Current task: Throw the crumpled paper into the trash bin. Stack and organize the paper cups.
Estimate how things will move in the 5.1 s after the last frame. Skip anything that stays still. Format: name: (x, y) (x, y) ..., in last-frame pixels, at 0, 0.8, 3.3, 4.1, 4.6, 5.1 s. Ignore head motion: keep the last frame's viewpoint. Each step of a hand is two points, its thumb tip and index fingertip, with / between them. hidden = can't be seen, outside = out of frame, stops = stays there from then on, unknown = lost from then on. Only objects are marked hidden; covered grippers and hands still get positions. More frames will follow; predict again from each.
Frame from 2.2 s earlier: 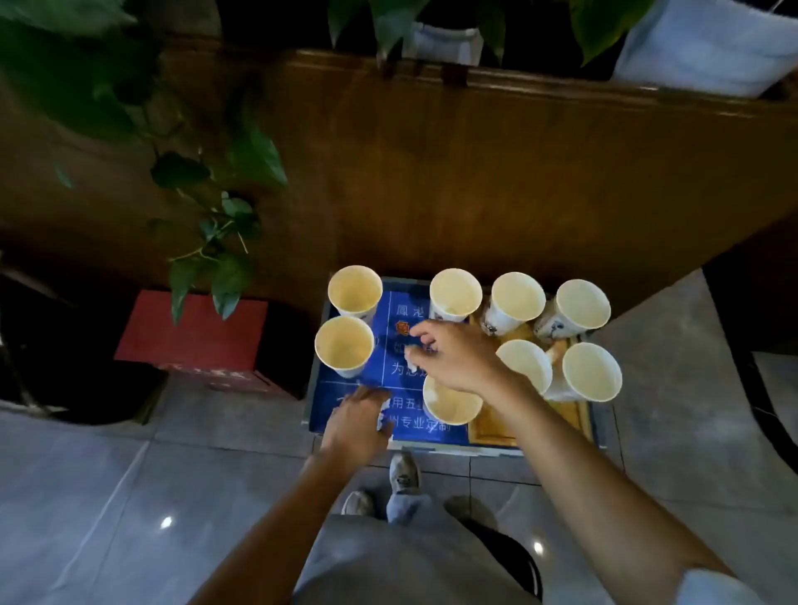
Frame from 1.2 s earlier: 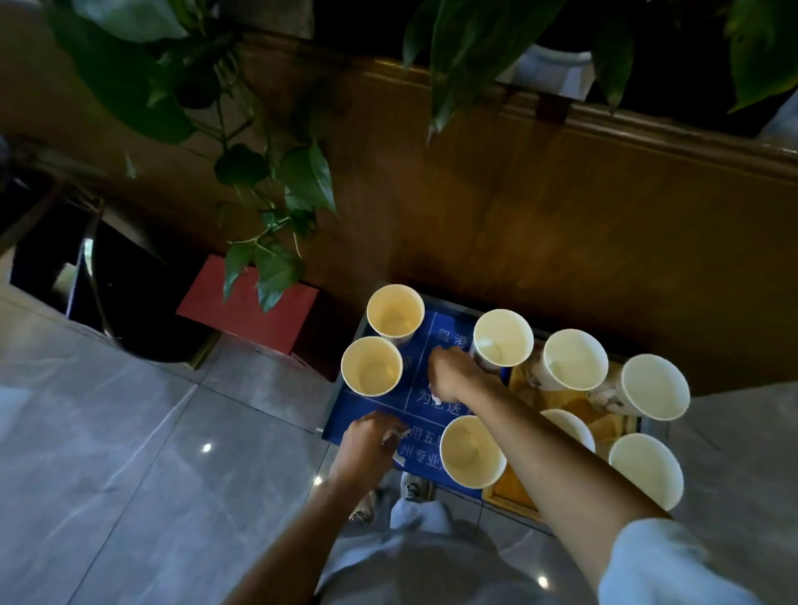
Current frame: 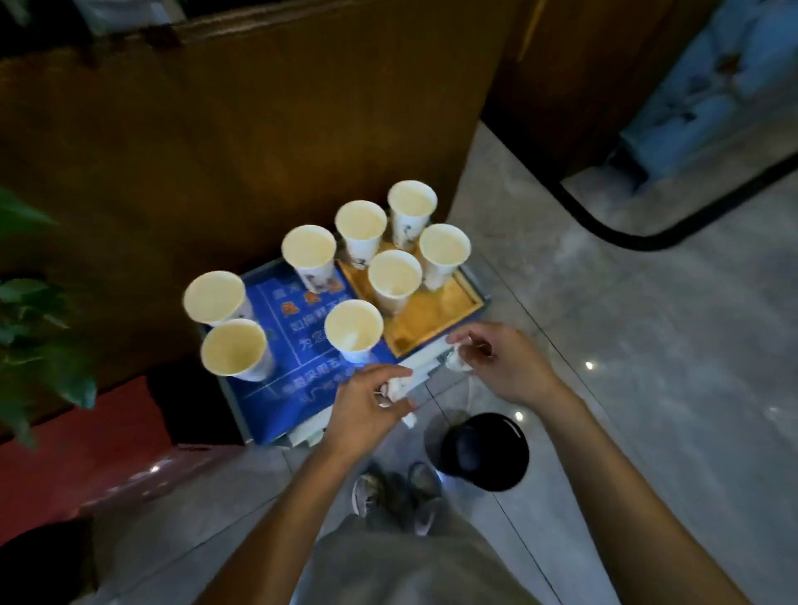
crumpled white paper: (397, 392) (505, 432) hidden hidden hidden hidden
crumpled white paper: (458, 358) (541, 455) hidden hidden hidden hidden
white paper cup: (441, 253) (441, 253) (441, 253) (441, 253) (434, 250) (429, 267)
left hand: (414, 401)/(413, 374) (505, 433)/(509, 432) (358, 524)/(350, 544) (334, 346)/(319, 327) (402, 272)/(380, 245) (425, 299)/(410, 244)
right hand: (465, 348)/(450, 348) (542, 457)/(541, 453) (471, 546)/(468, 543) (385, 306)/(374, 284) (418, 255)/(407, 215) (430, 278)/(419, 225)

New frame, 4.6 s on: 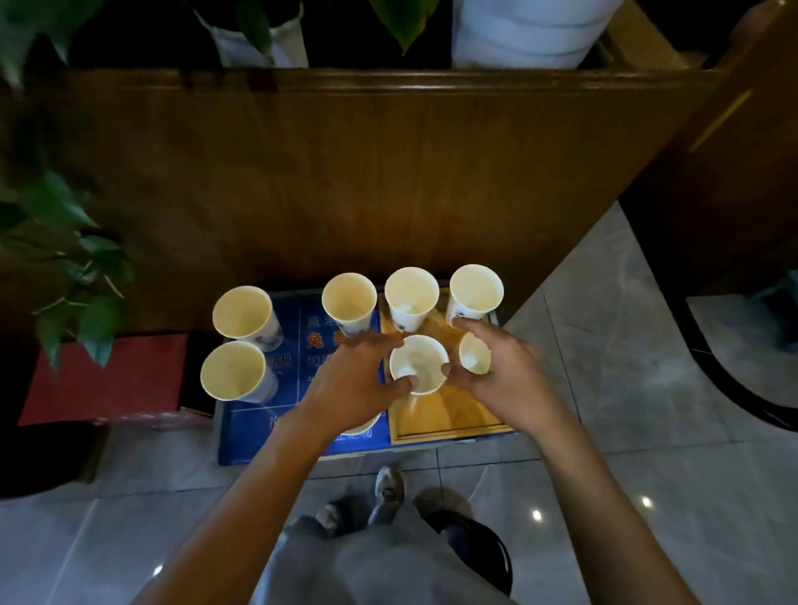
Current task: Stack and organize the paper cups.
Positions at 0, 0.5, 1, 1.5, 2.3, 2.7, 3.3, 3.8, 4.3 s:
white paper cup: (418, 365) (432, 370) (431, 362) (357, 324) (175, 346) (211, 370) (242, 397) (258, 399) (257, 398)
white paper cup: (478, 353) (473, 359) (476, 360) (465, 326) (358, 369) (357, 391) (355, 401) (343, 392) (339, 389)
white paper cup: (239, 373) (239, 373) (239, 373) (239, 373) (239, 373) (239, 373) (247, 405) (263, 405) (263, 402)
white paper cup: (360, 423) (360, 423) (360, 423) (360, 423) (360, 423) (360, 423) (336, 413) (333, 401) (334, 397)
left hand: (417, 380)/(409, 337) (439, 409)/(450, 340) (427, 395)/(444, 343) (358, 358)/(361, 271) (169, 387)/(160, 302) (209, 402)/(208, 334) (242, 428)/(249, 361) (256, 432)/(265, 369) (263, 429)/(267, 363)
right hand: (442, 369)/(452, 318) (456, 385)/(472, 320) (461, 385)/(478, 321) (434, 364)/(456, 277) (289, 429)/(317, 323) (307, 432)/(337, 349) (318, 436)/(342, 364) (313, 430)/(333, 358) (309, 426)/(334, 351)

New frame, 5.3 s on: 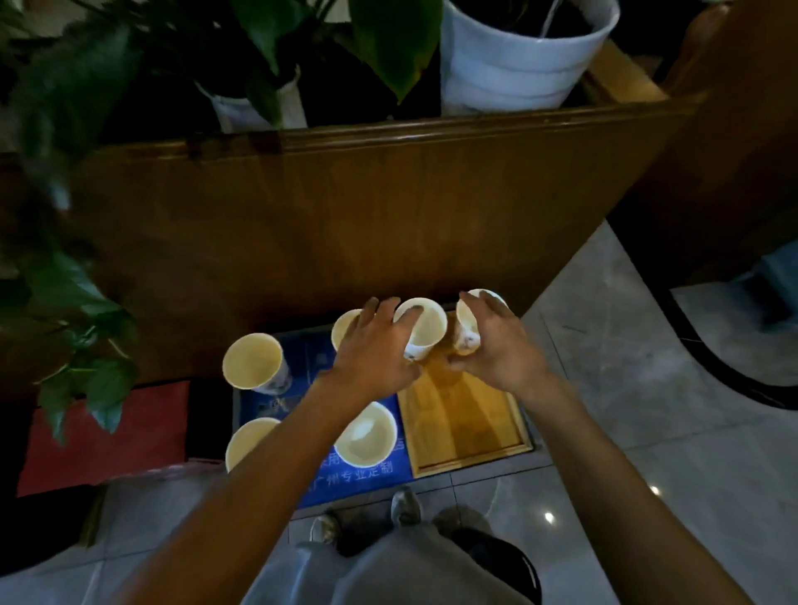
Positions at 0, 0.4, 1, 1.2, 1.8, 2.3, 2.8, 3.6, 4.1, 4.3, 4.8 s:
white paper cup: (421, 327) (429, 323) (441, 327) (439, 333) (308, 366) (195, 451) (232, 451) (263, 460) (280, 451) (289, 445) (256, 447)
white paper cup: (474, 317) (473, 314) (472, 313) (482, 307) (451, 348) (356, 427) (356, 433) (357, 434) (349, 434) (349, 434) (351, 428)
white paper cup: (254, 447) (254, 447) (254, 447) (254, 447) (254, 447) (254, 447) (254, 447) (254, 447) (279, 465) (287, 458) (253, 472)
left hand: (422, 366)/(417, 304) (435, 360)/(436, 295) (450, 356)/(446, 296) (454, 365)/(444, 301) (317, 437)/(294, 316) (185, 536)/(159, 419) (225, 511)/(209, 421) (265, 508)/(250, 430) (280, 502)/(268, 420) (286, 497)/(278, 416) (248, 513)/(247, 425)
right hand: (444, 360)/(464, 290) (463, 345)/(476, 275) (466, 344)/(473, 293) (463, 339)/(482, 285) (424, 399)/(466, 301) (321, 485)/(362, 382) (330, 472)/(367, 388) (331, 471)/(362, 402) (325, 473)/(355, 402) stops

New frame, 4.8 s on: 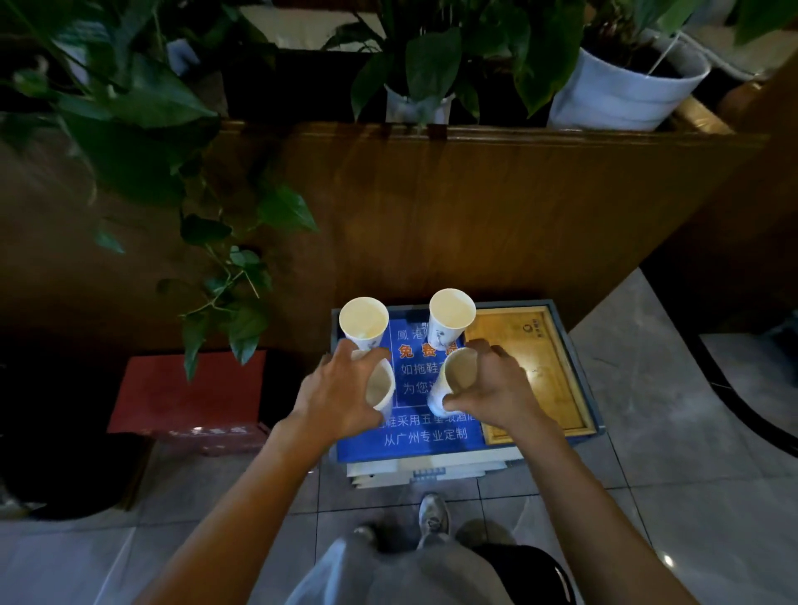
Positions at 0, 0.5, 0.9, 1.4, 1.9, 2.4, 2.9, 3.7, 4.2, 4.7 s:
white paper cup: (378, 380) (330, 309) (348, 284) (358, 285) (366, 297) (370, 309) (376, 303) (368, 301) stops
white paper cup: (460, 373) (493, 298) (494, 266) (475, 264) (462, 281) (454, 296) (443, 294) (403, 297) stops
white paper cup: (383, 395) (358, 324) (367, 300) (367, 300) hidden hidden hidden hidden hidden hidden
white paper cup: (445, 393) (457, 318) (464, 290) (455, 291) hidden hidden hidden hidden hidden hidden
white paper cup: (450, 317) (450, 317) (450, 317) (450, 317) (450, 317) (443, 316) (438, 309) (400, 308) stops
left hand: (385, 422)/(387, 352) (353, 355)/(340, 270) (365, 318)/(348, 248) (373, 315)/(355, 257) (380, 329)/(368, 275) (381, 338)/(372, 292) (384, 333)/(379, 286) (376, 332)/(373, 283) (372, 335)/(372, 282) (381, 337)/(373, 272)
right hand: (440, 404)/(465, 350) (467, 332)/(499, 269) (473, 296)/(499, 239) (461, 291)/(479, 242) (451, 306)/(465, 263) (442, 320)/(458, 279) (435, 320)/(447, 279) (397, 327)/(407, 280) (397, 330)/(410, 284) (396, 337)/(414, 269)

